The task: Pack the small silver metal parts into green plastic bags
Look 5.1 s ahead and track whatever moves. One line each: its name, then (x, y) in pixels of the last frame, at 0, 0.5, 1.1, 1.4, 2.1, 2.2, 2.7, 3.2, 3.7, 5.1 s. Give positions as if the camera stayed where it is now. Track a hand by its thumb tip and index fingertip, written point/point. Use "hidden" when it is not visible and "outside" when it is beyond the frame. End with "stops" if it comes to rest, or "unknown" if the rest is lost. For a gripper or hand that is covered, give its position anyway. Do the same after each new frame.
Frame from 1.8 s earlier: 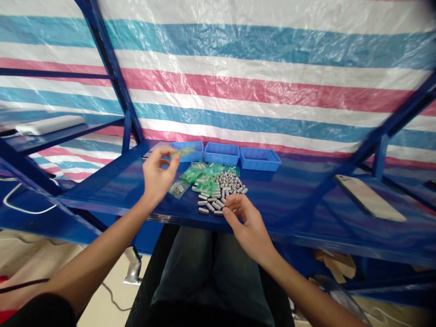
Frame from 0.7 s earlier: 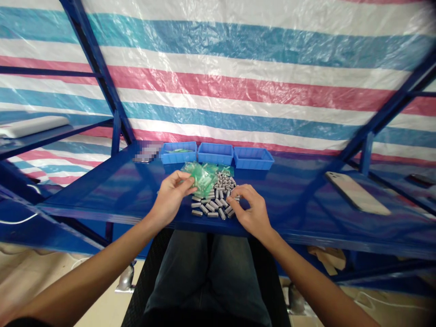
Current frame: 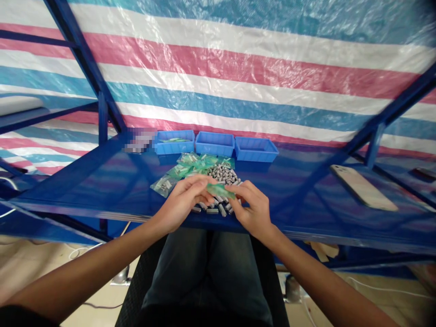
left hand: (208, 181)/(215, 183) (211, 194)/(209, 176) (206, 194)/(215, 180) (212, 194)/(209, 174) (203, 192)/(211, 198) (207, 194)/(211, 199) (210, 196)/(212, 196) (209, 194)/(214, 194) (212, 192)/(215, 187) (211, 194)/(207, 178)
right hand: (230, 194)/(224, 190) (227, 190)/(228, 186) (238, 194)/(231, 191) (228, 194)/(232, 171) (234, 194)/(232, 192) (233, 193)/(236, 182) (232, 196)/(232, 195) (231, 202)/(237, 182) (236, 197)/(234, 199) (237, 203)/(237, 197)

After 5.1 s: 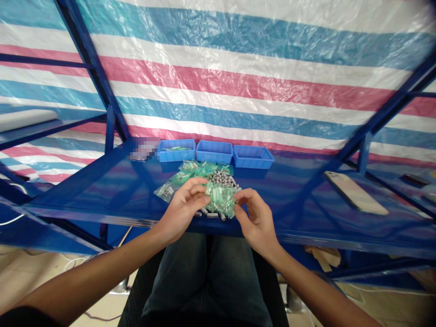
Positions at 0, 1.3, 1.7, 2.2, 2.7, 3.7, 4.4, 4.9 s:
green plastic bag of metal parts: (221, 199) (179, 147) stops
left hand: (211, 197)/(208, 183) (188, 160)/(190, 158) (203, 177)/(208, 167) (202, 175)/(207, 168) (200, 174)/(212, 163) (212, 190)/(213, 189) (212, 194)/(212, 181) (214, 194)/(213, 183)
right hand: (235, 205)/(235, 200) (235, 201)/(233, 200) (238, 198)/(239, 203) (239, 189)/(236, 193) (236, 190)/(234, 194) (233, 198)/(231, 194) (231, 196)/(235, 195) (235, 201)/(234, 205)

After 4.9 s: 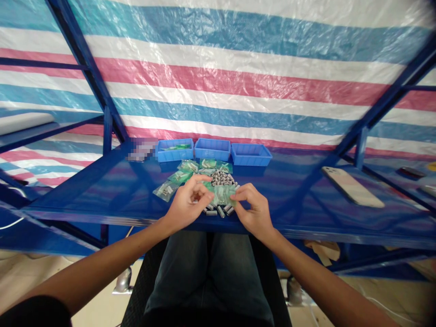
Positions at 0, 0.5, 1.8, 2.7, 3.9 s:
green plastic bag of metal parts: (222, 194) (220, 188) (222, 199) (214, 204) (212, 206)
left hand: (212, 192)/(211, 181) (212, 191)/(212, 182) (211, 201)/(219, 192) (211, 190)/(216, 191) (216, 201)/(217, 199)
right hand: (234, 199)/(232, 203) (230, 195)/(230, 191) (232, 210)/(224, 210) (226, 227)/(212, 226) (225, 205)/(228, 217)

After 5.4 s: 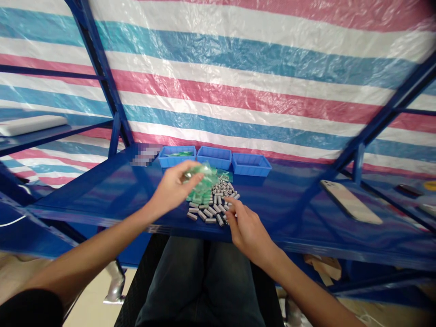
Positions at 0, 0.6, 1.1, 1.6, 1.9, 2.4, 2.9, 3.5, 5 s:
green plastic bag of metal parts: (202, 177) (185, 151) (180, 152) stops
clear greenish bag of metal parts: (168, 195) (168, 195) (166, 193) (218, 186) (216, 191) (214, 196) (213, 195) (212, 195) (214, 198)
left hand: (204, 174)/(204, 169) (179, 151)/(182, 152) (170, 195)/(169, 192) (216, 177)/(218, 177) (214, 189)/(210, 190) (210, 195)/(211, 190) (211, 196)/(211, 190) (211, 201)/(214, 188) (214, 202)/(212, 187)
right hand: (229, 212)/(224, 199) (229, 207)/(231, 187) (230, 202)/(229, 191) (222, 191)/(222, 191) (220, 197)/(222, 200) (221, 199)/(225, 204) (219, 199)/(222, 204) (215, 204)/(221, 208) (217, 204)/(216, 200)

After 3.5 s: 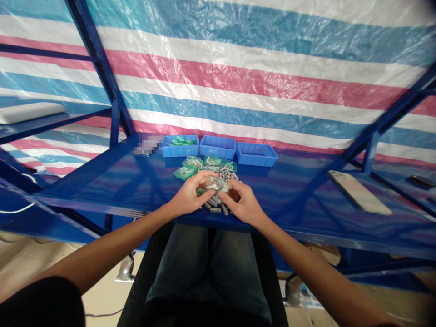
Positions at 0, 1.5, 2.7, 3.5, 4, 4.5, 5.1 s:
clear greenish bag of metal parts: (217, 185) (219, 188) (223, 184) (226, 181) (220, 183) (219, 193) (213, 194)
left hand: (215, 191)/(218, 177) (218, 192)/(217, 177) (211, 175)/(215, 178) (216, 179)/(218, 178) (213, 184)/(211, 175) (217, 191)/(218, 182) (218, 192)/(221, 188)
right hand: (220, 194)/(226, 198) (221, 194)/(220, 190) (235, 191)/(231, 187) (233, 188)/(230, 186) (229, 192)/(228, 177) (230, 188)/(228, 196) (223, 195)/(224, 203)

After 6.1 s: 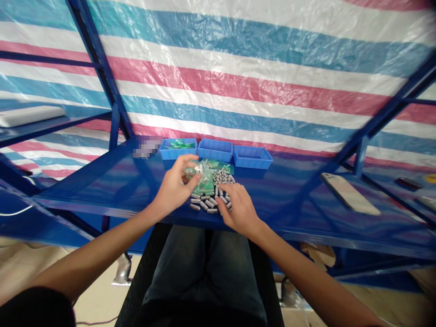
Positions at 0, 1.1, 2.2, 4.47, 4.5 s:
clear greenish bag of metal parts: (194, 171) (179, 143) stops
green plastic bag of metal parts: hidden (205, 184) (212, 181) (226, 188) (226, 189)
left hand: (201, 175)/(197, 159) (203, 178)/(204, 177) (205, 190)/(211, 185) (164, 309)/(199, 271) (164, 309)/(199, 271)
right hand: (219, 202)/(216, 186) (216, 200)/(212, 191) (220, 194)/(225, 175) (223, 190)/(220, 187) (222, 191)/(219, 188)

